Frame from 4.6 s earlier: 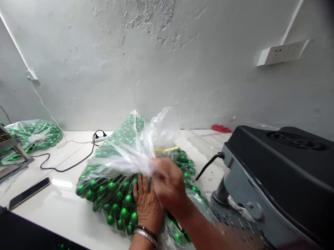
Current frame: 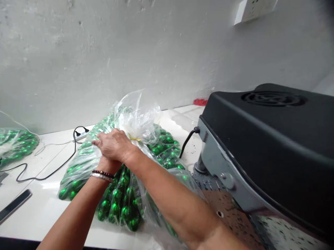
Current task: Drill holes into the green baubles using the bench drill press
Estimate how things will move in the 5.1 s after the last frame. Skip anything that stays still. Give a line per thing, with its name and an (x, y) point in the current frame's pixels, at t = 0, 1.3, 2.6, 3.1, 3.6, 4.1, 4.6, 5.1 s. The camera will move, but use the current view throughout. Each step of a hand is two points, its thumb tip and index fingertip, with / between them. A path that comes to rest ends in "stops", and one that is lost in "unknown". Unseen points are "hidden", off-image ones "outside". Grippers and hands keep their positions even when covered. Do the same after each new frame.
yellow ribbon tie: (134, 140) (129, 138) (131, 138) (131, 137) (129, 137) (125, 140) (126, 135) (125, 141)
left hand: (121, 141)/(123, 138) (125, 142)/(126, 142) (131, 138)/(133, 140) (128, 142)/(132, 146) (126, 138)/(126, 141) (110, 142)/(110, 146) (126, 136)/(126, 135) (109, 139)/(110, 143)
right hand: (92, 141)/(98, 139) (128, 139)/(131, 136) (135, 139)/(132, 140) (132, 136)/(127, 135) (129, 137)/(127, 137) (133, 139)/(137, 135) (131, 142)/(131, 141) (136, 140)/(140, 136)

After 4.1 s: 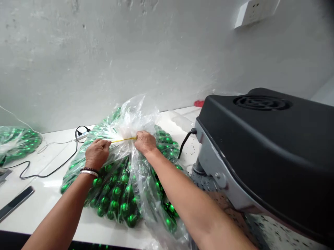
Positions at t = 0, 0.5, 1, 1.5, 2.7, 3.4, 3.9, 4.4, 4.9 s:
yellow ribbon tie: (125, 140) (127, 135) (125, 140) (133, 145) (132, 136) (131, 138) (129, 138) (129, 140) (125, 139)
left hand: (110, 141)/(110, 145) (126, 135)/(126, 135) (109, 138)/(111, 142) (128, 144)/(135, 143) (126, 140)/(129, 139) (128, 142)/(130, 143) (125, 140)/(128, 138) (124, 140)/(126, 140) (121, 135)/(125, 134)
right hand: (133, 139)/(137, 135) (131, 141)/(131, 141) (136, 140)/(140, 136) (128, 148)/(123, 144) (135, 142)/(134, 142) unknown

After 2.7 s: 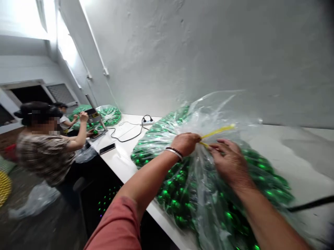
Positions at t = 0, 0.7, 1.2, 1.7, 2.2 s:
yellow ribbon tie: (205, 139) (201, 141) (200, 141) (199, 142) (196, 139)
left hand: (195, 140)/(198, 141) (197, 144)/(197, 145) (194, 141)/(197, 140) (194, 140)/(196, 141) (194, 134)/(198, 134)

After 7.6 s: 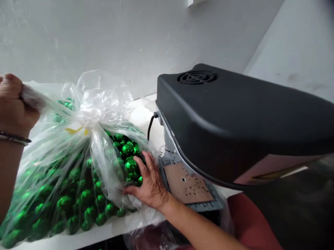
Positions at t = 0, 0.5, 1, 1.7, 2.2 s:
clear plastic bag of green baubles: (78, 170) (82, 173) (79, 195) stops
shiny green bauble: hidden hidden hidden (178, 234) (190, 244)
right hand: (124, 195)/(136, 159) (131, 184)/(135, 160) (139, 183)/(140, 161) outside/(167, 210) (261, 155)/(244, 163)

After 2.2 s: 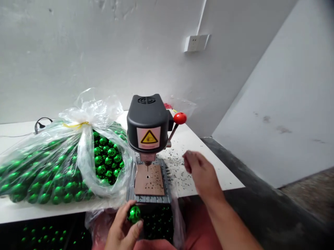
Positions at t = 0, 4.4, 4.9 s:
shiny green bauble: (135, 214) (125, 225) (125, 223)
left hand: (137, 221)/(134, 202) (122, 227)/(125, 215) (123, 226)/(125, 212)

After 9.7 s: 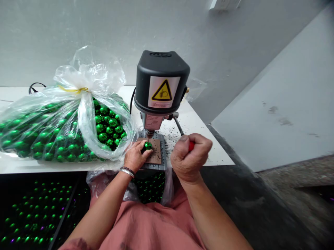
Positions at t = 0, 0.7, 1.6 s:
shiny green bauble: (148, 147) (147, 157) hidden
drill press lever with red knob: (190, 145) (208, 111) (208, 111)
left hand: (151, 150)/(147, 142) (149, 162)/(148, 152) (126, 124)/(118, 111)
right hand: (180, 141)/(183, 140) (199, 102)/(196, 107) (197, 102)/(196, 108)

